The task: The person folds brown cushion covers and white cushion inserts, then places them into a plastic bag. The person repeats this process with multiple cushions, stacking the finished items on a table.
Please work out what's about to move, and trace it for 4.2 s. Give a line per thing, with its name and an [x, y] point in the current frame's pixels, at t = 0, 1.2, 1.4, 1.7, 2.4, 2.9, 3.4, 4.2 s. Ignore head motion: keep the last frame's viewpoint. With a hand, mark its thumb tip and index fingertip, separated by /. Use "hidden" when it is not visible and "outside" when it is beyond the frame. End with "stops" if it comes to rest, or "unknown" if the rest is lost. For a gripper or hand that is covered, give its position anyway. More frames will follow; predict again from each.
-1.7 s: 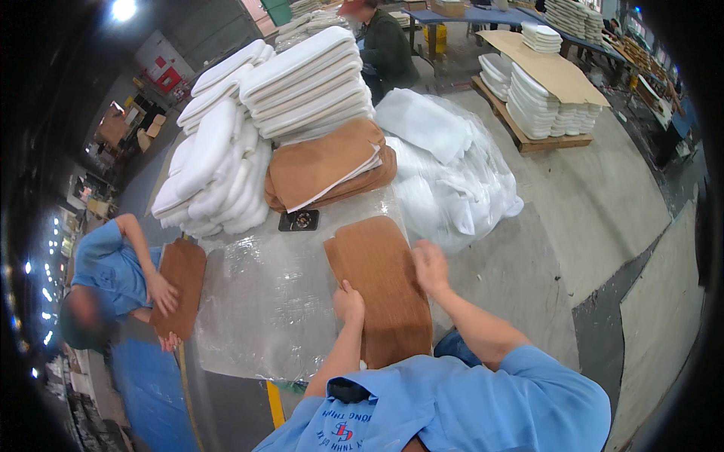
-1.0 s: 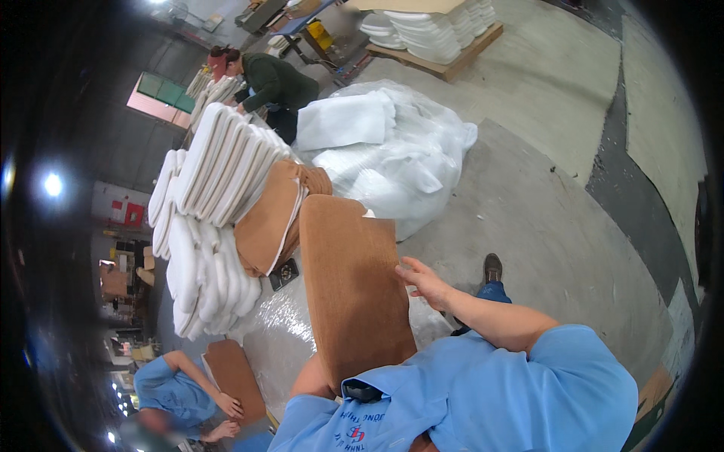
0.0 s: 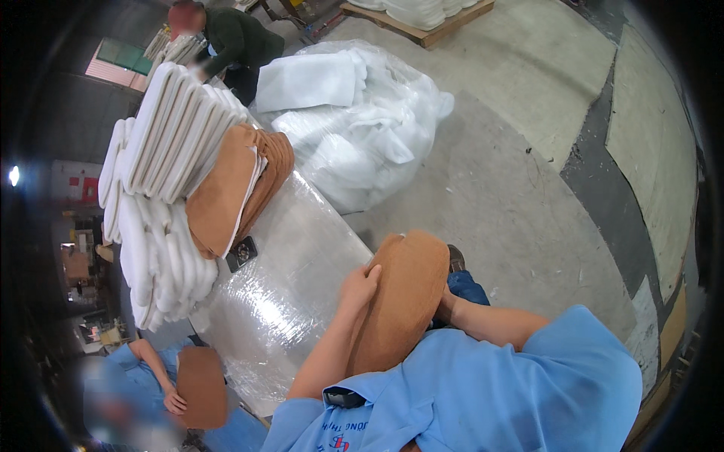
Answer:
cushion with brown cover and white padding: [402, 299] [412, 298] [416, 298] [427, 304] [413, 311] [409, 303] [392, 308] [408, 316]
left hand: [377, 266]/[373, 274] [393, 231]/[386, 236] [397, 225]/[393, 226] [405, 225]/[404, 225] [368, 304]/[365, 314] [356, 299]/[353, 306] [355, 372]/[343, 372] [361, 358]/[374, 366]
right hand: [421, 269]/[408, 270] [427, 259]/[412, 265] [430, 261]/[416, 268] [436, 264]/[422, 273] [402, 262]/[392, 276] [408, 256]/[398, 272] [401, 232]/[418, 231] [402, 257]/[432, 237]

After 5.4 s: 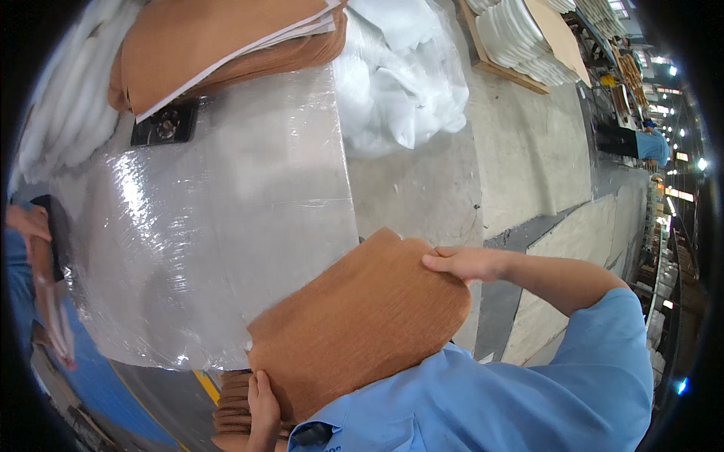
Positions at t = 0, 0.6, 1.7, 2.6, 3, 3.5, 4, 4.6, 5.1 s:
cushion with brown cover and white padding: [356, 322] [356, 329] [304, 304] [294, 301] [314, 266] [331, 273] [329, 272] [335, 266] [329, 261]
left hand: [256, 370]/[265, 370] [254, 354]/[273, 363] [175, 400]/[191, 358] [296, 387]/[262, 372] [341, 337]/[273, 310] [350, 322]/[294, 288] [345, 313]/[305, 276] [340, 307]/[308, 274] [335, 305]/[304, 275]
right hand: [419, 252]/[419, 261] [402, 245]/[413, 261] [468, 170]/[403, 169] [350, 95]/[299, 103] [303, 142]/[304, 97] [344, 137]/[345, 112] [308, 85]/[312, 91] [359, 109]/[364, 98] [339, 87]/[338, 93]

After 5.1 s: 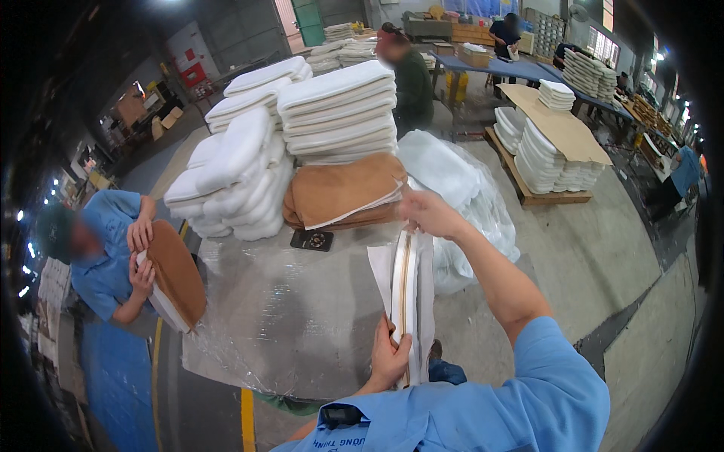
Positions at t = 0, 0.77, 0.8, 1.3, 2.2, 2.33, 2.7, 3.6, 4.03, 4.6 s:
cushion with brown cover and white padding: [405, 305] [410, 309] [410, 310] [407, 304] [408, 304] [406, 304] [413, 305] [429, 313] [428, 306] [428, 303]
left hand: [405, 335]/[390, 313] [407, 340]/[393, 317] [407, 340]/[392, 317] [407, 335]/[390, 311] [405, 333]/[383, 310] [406, 334]/[385, 313] [408, 335]/[387, 311] [384, 324]/[383, 316] [270, 384]/[271, 382] [278, 393]/[275, 389]
right hand: [404, 215]/[405, 218] [414, 211]/[417, 218] [416, 204]/[417, 212] [416, 233]/[426, 235] [425, 237]/[428, 233] [425, 229]/[426, 227] [418, 230]/[421, 229] [461, 255]/[453, 257] [427, 267]/[438, 262] [429, 266]/[441, 262]

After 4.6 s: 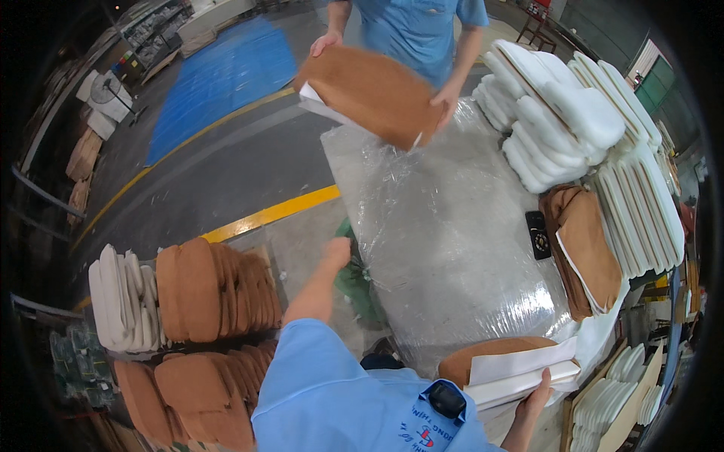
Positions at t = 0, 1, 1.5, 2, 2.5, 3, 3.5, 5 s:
cushion with brown cover and white padding: [509, 373] [514, 359] [516, 355] [518, 349] [530, 361] [535, 363] [528, 357] [527, 349]
left hand: [346, 251]/[349, 245] [480, 282]/[487, 272] [575, 337]/[585, 334] [584, 325]/[582, 323] [575, 327]/[573, 328] [573, 326]/[572, 329] [570, 317]/[569, 319] [585, 268]/[580, 284]
right hand: [548, 367]/[546, 369] [560, 349]/[556, 349] [569, 344]/[555, 346] [574, 335]/[559, 337] [563, 341]/[555, 349] [563, 341]/[551, 349] [575, 311]/[568, 307] [470, 402]/[467, 400]

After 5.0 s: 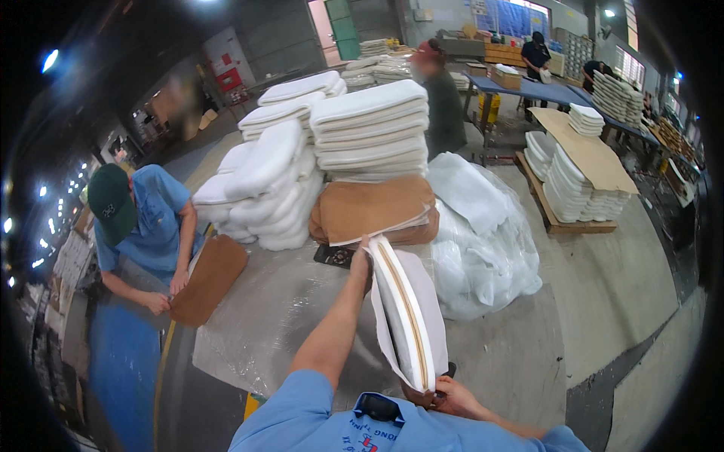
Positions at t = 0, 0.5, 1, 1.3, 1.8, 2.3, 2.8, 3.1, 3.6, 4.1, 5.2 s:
left hand: [363, 234]/[382, 239] [374, 245]/[393, 252] [370, 249]/[384, 258] [366, 245]/[388, 254] [375, 247]/[391, 256] [387, 253]/[379, 234] [343, 290]/[344, 287] [249, 404]/[252, 400] [274, 400]/[275, 401] [234, 388]/[217, 387] [386, 265]/[385, 261]
right hand: [431, 382]/[432, 382] [412, 274]/[412, 269] [376, 247]/[376, 248] [395, 222]/[393, 222] [389, 231]/[389, 234] [390, 229]/[379, 236] [385, 248]/[382, 236] [383, 247]/[381, 237] [390, 246]/[390, 238] [414, 236]/[410, 229] [399, 247]/[392, 251]

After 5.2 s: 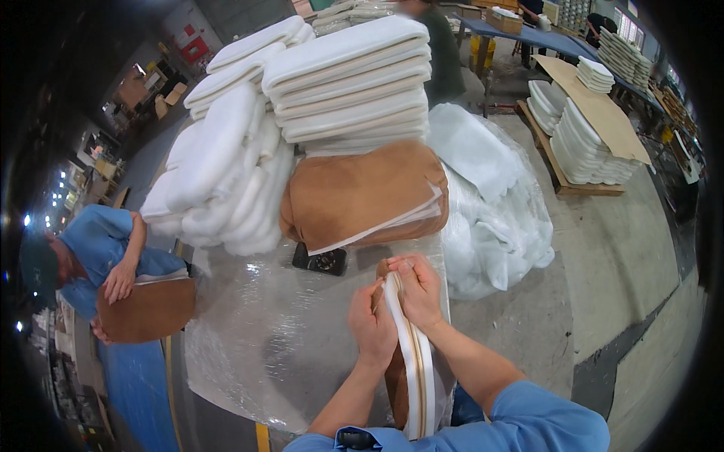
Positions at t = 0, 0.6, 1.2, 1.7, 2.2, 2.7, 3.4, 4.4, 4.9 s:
cushion with brown cover and white padding: [409, 356] [416, 346] [411, 353] [404, 347] [404, 345] [392, 358] [362, 332] [359, 324] [356, 334]
left hand: [384, 291]/[383, 284] [376, 279]/[372, 281] [371, 272]/[367, 272] [424, 223]/[434, 236] [438, 265]/[444, 264] [362, 287]/[381, 294] [322, 262]/[349, 272] [336, 269]/[359, 288] [303, 255]/[320, 237]
right hand: [401, 263]/[392, 268] [390, 263]/[372, 248] [370, 268]/[365, 263] [367, 276]/[367, 276] [379, 295]/[374, 290] [382, 305]/[381, 305] [359, 294]/[353, 304] [363, 322]/[364, 327] [391, 264]/[364, 259]

